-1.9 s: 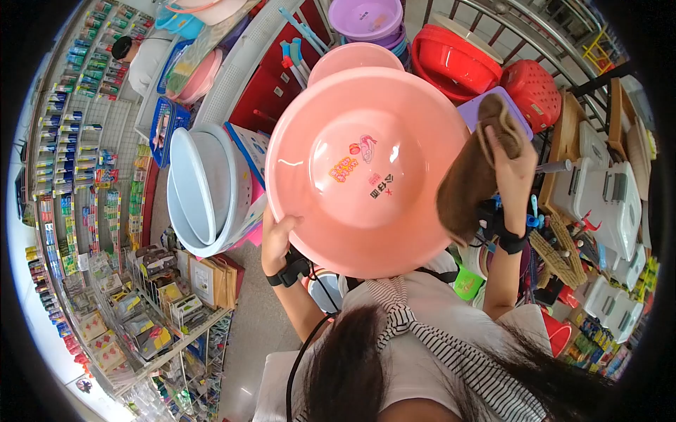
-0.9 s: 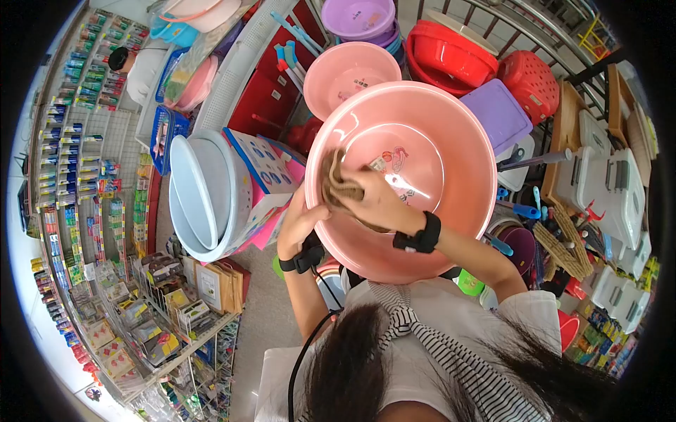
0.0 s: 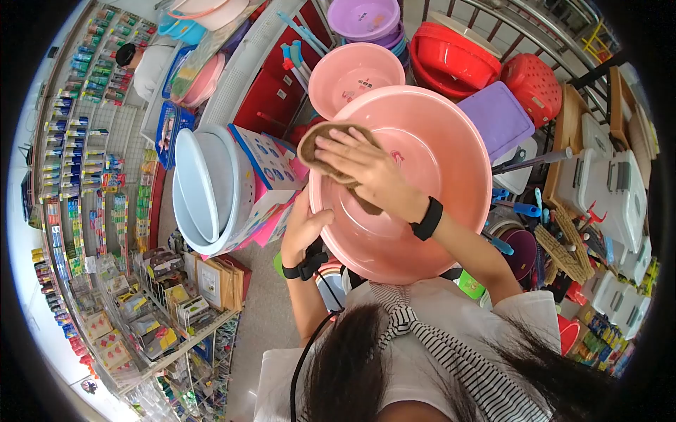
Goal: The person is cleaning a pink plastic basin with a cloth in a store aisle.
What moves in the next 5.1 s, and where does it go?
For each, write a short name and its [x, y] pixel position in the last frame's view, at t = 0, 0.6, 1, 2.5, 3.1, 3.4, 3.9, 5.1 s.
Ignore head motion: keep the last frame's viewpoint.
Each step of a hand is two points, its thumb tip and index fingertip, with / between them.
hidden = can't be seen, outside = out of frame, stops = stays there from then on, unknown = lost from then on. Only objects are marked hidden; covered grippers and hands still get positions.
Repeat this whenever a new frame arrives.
large pink plastic basin: [399, 180] [402, 188] [412, 189] [396, 192] stops
brown cleaning cloth: [338, 158] [383, 154] [389, 157] [413, 177] [400, 248] [371, 230] [376, 209] [367, 230]
left hand: [332, 211]/[333, 182] [334, 222]/[337, 185] [340, 222]/[344, 186] [325, 224]/[329, 187] [324, 216]/[329, 182] [324, 215]/[327, 182] [321, 214]/[327, 181] [319, 212]/[321, 191]
right hand: [344, 174]/[323, 150] [390, 145]/[389, 115] [380, 151]/[379, 145] [407, 162]/[405, 143] [400, 241]/[390, 237] [358, 236]/[347, 226] [354, 223]/[344, 212] [368, 251]/[344, 244]

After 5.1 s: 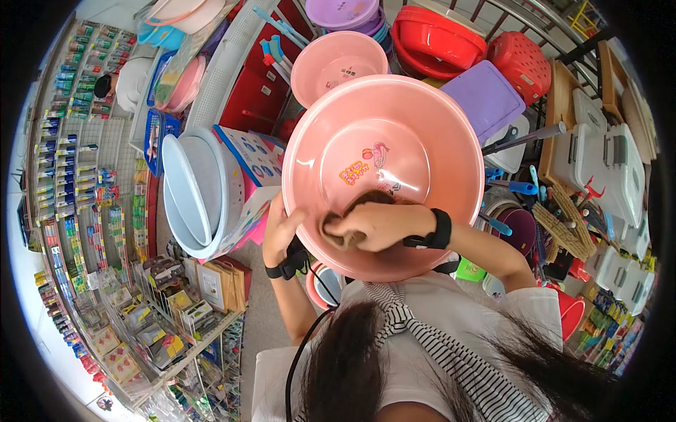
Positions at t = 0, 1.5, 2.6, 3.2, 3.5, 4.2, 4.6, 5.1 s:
brown cleaning cloth: [356, 219] [396, 210] [423, 193] [430, 185] [404, 147] [350, 163] [377, 135] [422, 190]
left hand: [305, 206]/[306, 183] [308, 208]/[309, 176] [324, 197]/[329, 167] [306, 199]/[311, 171] [300, 192]/[306, 161] [303, 196]/[311, 165] [305, 201]/[313, 169] [295, 199]/[301, 170]
right hand: [359, 241]/[334, 236] [389, 243]/[374, 241] [418, 232]/[413, 226] [442, 230]/[442, 229] [416, 160]/[417, 159] [344, 179]/[317, 161] [367, 151]/[348, 141] [406, 158]/[406, 153]

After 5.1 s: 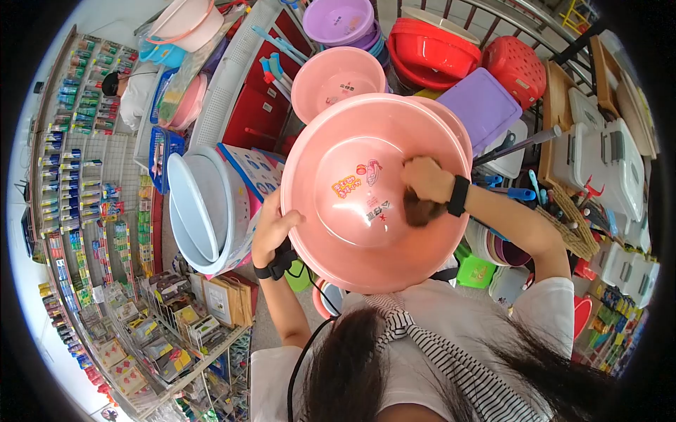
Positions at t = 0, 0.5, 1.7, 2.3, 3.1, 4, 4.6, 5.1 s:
large pink plastic basin: [372, 192] [379, 185] [370, 203] [375, 194] [373, 192] [355, 169] [322, 147] [335, 126]
brown cleaning cloth: [423, 203] [358, 239] [419, 234] [417, 131] [350, 256] [474, 152] [432, 183] [417, 199]
left hand: [300, 216]/[305, 188] [303, 201]/[310, 171] [306, 165]/[325, 154] [302, 165]/[317, 154] [302, 163]/[319, 142] [280, 199]/[286, 172] [281, 214]/[275, 194] [285, 190]/[265, 184]
right hand: [406, 172]/[405, 167] [346, 220]/[336, 216] [425, 229]/[428, 207] [412, 143]/[406, 132] [354, 265]/[359, 250] [470, 157]/[471, 162] [420, 161]/[423, 140] [393, 180]/[399, 167]

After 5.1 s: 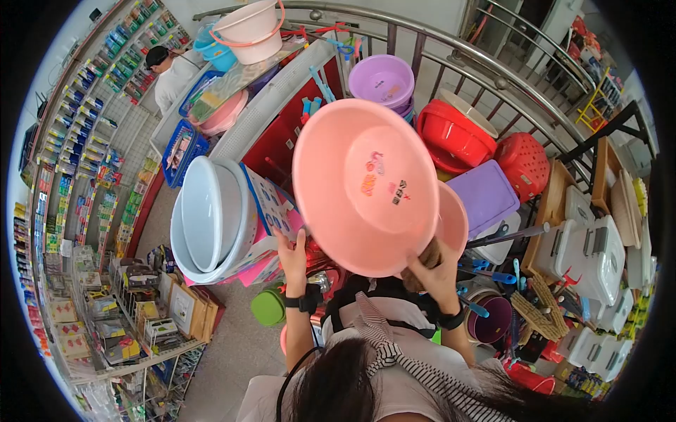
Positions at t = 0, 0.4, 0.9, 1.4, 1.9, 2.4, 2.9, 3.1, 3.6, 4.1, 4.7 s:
large pink plastic basin: [368, 188] [356, 204] [353, 225] [357, 205] [348, 202] [351, 206] [354, 199] [342, 200] [343, 197] [334, 193] [339, 198]
brown cleaning cloth: [425, 266] [398, 264] [430, 252] [397, 231] [391, 225] [389, 236] [390, 244] [374, 227] [390, 233] [366, 243] [366, 250]
left hand: [301, 229]/[282, 217] [376, 223]/[343, 201] [348, 241]/[334, 217] [368, 265]/[347, 227] [368, 264]/[350, 228] [365, 262]/[354, 227] [353, 259]/[342, 217] [344, 271]/[331, 222] [338, 252]/[310, 217] [297, 252]/[307, 211] [300, 247]/[305, 208]
right hand: [410, 247]/[416, 237] [375, 275]/[391, 275] [438, 244]/[445, 232] [383, 273]/[369, 249] [381, 254]/[371, 226] [380, 271]/[362, 249] [372, 271]/[358, 249] [381, 242]/[371, 217] [384, 253]/[372, 234] [355, 267]/[347, 238] [372, 266]/[360, 247]

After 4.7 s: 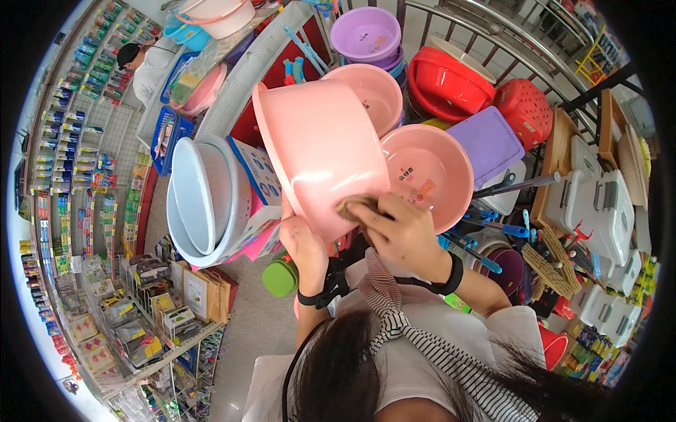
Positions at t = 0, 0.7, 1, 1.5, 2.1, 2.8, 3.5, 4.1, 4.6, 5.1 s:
large pink plastic basin: [322, 156] [321, 148] [324, 153] [338, 157] [337, 152] [329, 170] [343, 169] [344, 169] [360, 146] [354, 155]
brown cleaning cloth: [361, 211] [360, 209] [346, 212] [360, 211] [356, 205] [379, 218] [384, 211] [380, 220] [375, 229] [375, 199]
left hand: [282, 218]/[289, 173] [282, 214]/[291, 171] [281, 210]/[290, 171] [292, 208]/[305, 167] [289, 208]/[309, 162] [279, 210]/[296, 169] [329, 216]/[321, 179] [348, 228]/[344, 180] [355, 221]/[367, 186] [351, 229]/[340, 188]
right hand: [370, 228]/[353, 208] [349, 238]/[331, 216] [361, 221]/[340, 199] [371, 213]/[353, 192] [370, 215]/[350, 194] [387, 216]/[368, 203] [380, 205]/[369, 174] [361, 206]/[366, 170] [358, 232]/[362, 206] [379, 206]/[372, 178]

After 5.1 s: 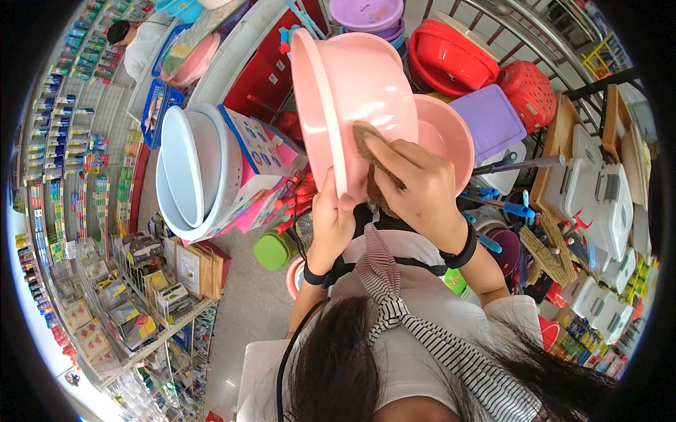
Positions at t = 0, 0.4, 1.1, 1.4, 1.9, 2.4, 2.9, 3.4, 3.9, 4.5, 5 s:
large pink plastic basin: [353, 114] [350, 112] [355, 124] [351, 126] [357, 127] [355, 124] [350, 130] [340, 132] [327, 129] [340, 132] [363, 121]
brown cleaning cloth: [375, 162] [362, 180] [393, 166] [401, 157] [394, 180] [405, 163] [400, 177] [406, 168] [390, 186] [405, 176] [403, 183]
left hand: [348, 194]/[336, 151] [336, 189]/[344, 154] [358, 197]/[363, 170] [358, 199]/[358, 176] [354, 194]/[354, 175] [364, 193]/[363, 172] [356, 192]/[349, 171] [342, 194]/[338, 177] [366, 209]/[352, 183] [360, 209]/[355, 191] [361, 207]/[366, 180]
right hand: [380, 170]/[372, 139] [371, 185]/[351, 165] [396, 156]/[381, 133] [404, 144]/[386, 120] [394, 164]/[370, 147] [410, 144]/[390, 124] [391, 166]/[365, 151] [410, 150]/[391, 129] [392, 163]/[378, 135] [399, 141]/[396, 120] [388, 148]/[399, 131]

